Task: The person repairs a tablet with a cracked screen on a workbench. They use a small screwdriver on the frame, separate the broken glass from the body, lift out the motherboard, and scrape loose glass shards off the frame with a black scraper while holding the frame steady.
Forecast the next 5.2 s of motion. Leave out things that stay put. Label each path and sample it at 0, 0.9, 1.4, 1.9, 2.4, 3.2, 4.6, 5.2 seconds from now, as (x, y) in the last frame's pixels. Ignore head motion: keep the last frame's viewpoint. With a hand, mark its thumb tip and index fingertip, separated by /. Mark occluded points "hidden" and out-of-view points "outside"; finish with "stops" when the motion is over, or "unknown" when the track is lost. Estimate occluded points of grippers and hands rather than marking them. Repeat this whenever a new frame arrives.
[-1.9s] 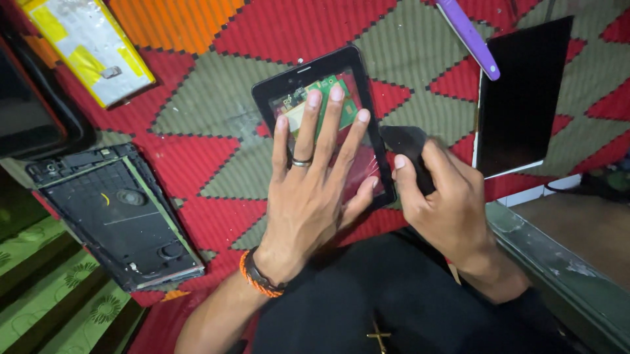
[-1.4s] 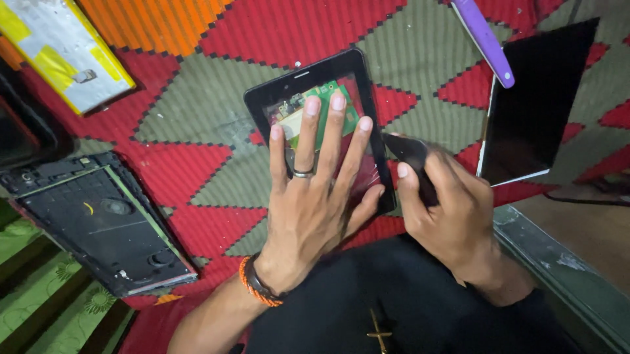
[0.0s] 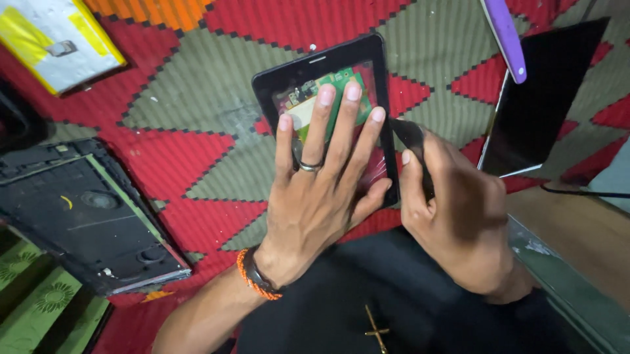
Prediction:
black tablet frame with cracked glass and attached green motherboard: (329, 133) (340, 174) (338, 171) (335, 172) (335, 175) (332, 157) stops
black scraper: (413, 143) (427, 169) (436, 188) (423, 205) (415, 208) (388, 193) (395, 134) (484, 189)
left hand: (387, 174)/(377, 109) (371, 245)/(375, 191) (384, 229)/(380, 169) (385, 229)/(382, 169) (387, 229)/(382, 169) (381, 215)/(378, 161) (379, 220)/(367, 163) (383, 221)/(376, 160)
right hand: (408, 155)/(420, 134) (417, 176)/(412, 152) (439, 206)/(449, 158) (416, 217)/(427, 194) (410, 223)/(417, 203) (384, 210)/(404, 173) (379, 160)/(399, 130) (462, 205)/(466, 163)

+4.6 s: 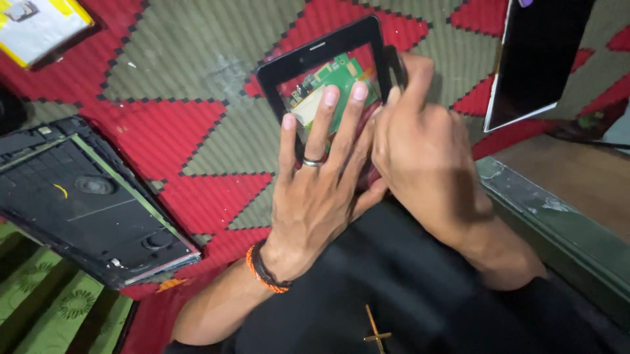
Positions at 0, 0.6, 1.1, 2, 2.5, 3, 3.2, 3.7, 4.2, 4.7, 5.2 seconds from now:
black tablet frame with cracked glass and attached green motherboard: (332, 113) (334, 109) (345, 111) (336, 110) stops
black scraper: (397, 71) (498, 122) (454, 134) (422, 169) (403, 168) (408, 151) (419, 170) (477, 159) (453, 142) (456, 138) (436, 137)
left hand: (387, 172)/(369, 110) (392, 172)/(379, 103) (380, 172)/(348, 105) (402, 168)/(390, 101) (402, 167)/(389, 100) (399, 168)/(387, 101) (403, 169)/(389, 100) (403, 172)/(393, 102) (402, 176)/(392, 111) (404, 173)/(391, 110) (404, 171)/(390, 102)
right hand: (383, 103)/(401, 67) (475, 141)/(476, 98) (436, 151)/(465, 113) (417, 191)/(423, 168) (411, 188)/(418, 155) (400, 169)/(414, 147) (413, 187)/(428, 163) (466, 174)/(474, 135) (441, 148)/(438, 128) (437, 151)/(463, 87) (417, 140)/(429, 121)

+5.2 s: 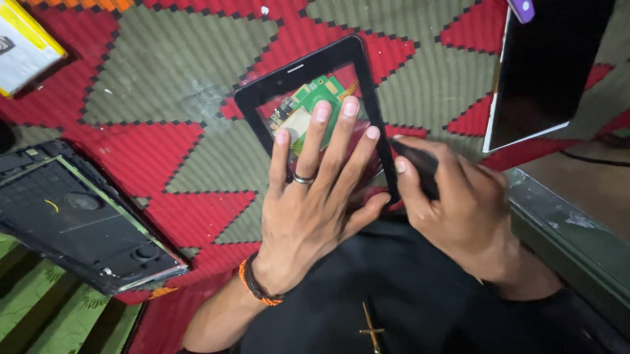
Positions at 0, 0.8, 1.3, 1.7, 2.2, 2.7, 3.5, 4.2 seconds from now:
black tablet frame with cracked glass and attached green motherboard: (320, 131) (316, 128) (313, 132) (316, 136) (317, 137) (317, 135) (316, 134) (317, 143)
black scraper: (418, 160) (391, 156) (400, 162) (400, 167) (400, 165) (388, 159) (390, 122) (443, 153)
left hand: (387, 192)/(370, 126) (384, 182)/(367, 120) (382, 181)/(367, 120) (384, 187)/(367, 124) (385, 191)/(365, 127) (385, 194)/(365, 128) (377, 188)/(360, 129) (383, 207)/(364, 135)
right hand: (400, 162)/(410, 144) (389, 160)/(401, 134) (387, 158)/(400, 143) (389, 163)/(399, 147) (389, 162)/(398, 148) (381, 169)/(394, 140) (374, 133)/(391, 109) (394, 163)/(405, 119)

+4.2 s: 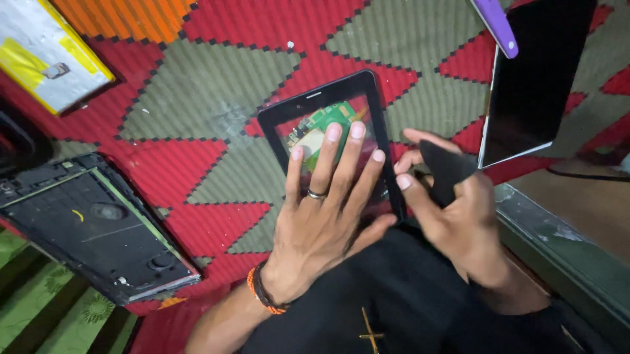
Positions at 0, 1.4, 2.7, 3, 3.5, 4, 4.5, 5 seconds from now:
black tablet frame with cracked glass and attached green motherboard: (333, 157) (296, 206) (400, 157) (406, 150) (385, 167) (348, 196) (349, 185) (344, 180)
black scraper: (446, 167) (392, 278) (487, 132) (493, 142) (462, 185) (511, 203) (418, 171) (355, 169)
left hand: (392, 216)/(376, 150) (293, 288)/(252, 194) (329, 218)/(334, 202) (327, 212)/(336, 196) (306, 231)/(308, 193) (288, 194)/(290, 178) (304, 182)/(270, 156) (340, 205)/(298, 161)
right hand: (402, 176)/(411, 137) (421, 332)/(348, 231) (450, 148)/(443, 129) (463, 160)/(453, 138) (431, 202)/(421, 187) (546, 242)/(464, 175) (405, 176)/(415, 162) (382, 173)/(350, 155)

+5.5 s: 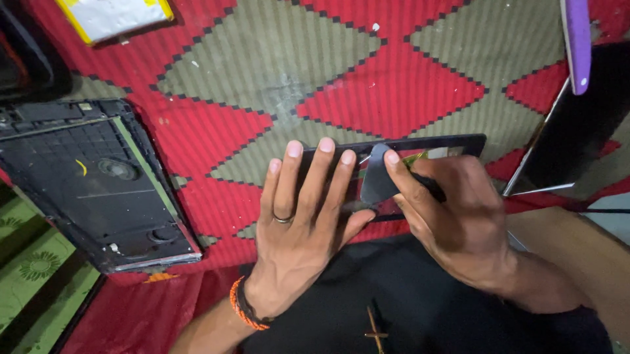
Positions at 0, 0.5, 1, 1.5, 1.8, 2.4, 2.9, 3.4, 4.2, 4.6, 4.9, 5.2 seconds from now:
black scraper: (381, 177) (382, 175) (374, 171) (379, 165) (375, 158) (369, 126) (363, 128) (361, 167) (374, 178) (377, 175) (369, 173) (364, 174)
left hand: (371, 205)/(347, 156) (368, 203)/(344, 155) (367, 205)/(332, 156) (354, 229)/(303, 168) (346, 224)/(306, 169) stops
right hand: (404, 192)/(388, 158) (409, 187)/(385, 152) (402, 180)/(375, 148) (406, 170)/(383, 143) (405, 169)/(415, 164) (386, 152)/(389, 119) (391, 155)/(401, 130) (397, 178)/(395, 161) (410, 182)/(399, 155) (414, 183)/(402, 153) (411, 182)/(401, 157) (402, 184)/(395, 163)

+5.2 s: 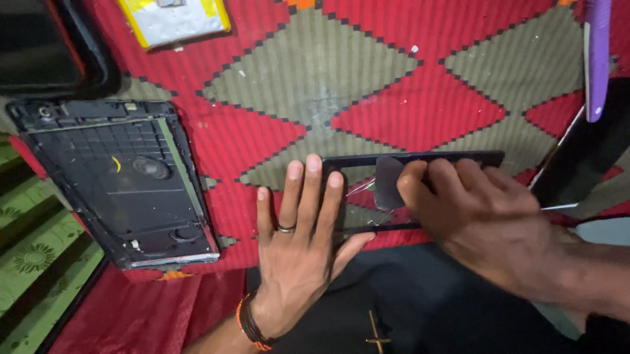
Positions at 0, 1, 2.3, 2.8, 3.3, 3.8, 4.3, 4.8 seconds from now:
black scraper: (390, 183) (396, 166) (391, 176) (395, 151) (383, 185) (396, 183) (406, 169) (391, 180)
right hand: (428, 194)/(423, 174) (435, 190)/(412, 150) (432, 192)/(420, 165) (430, 176)/(416, 141) (422, 199)/(412, 168) (427, 192)/(418, 165) (445, 194)/(418, 158) (434, 194)/(426, 170)

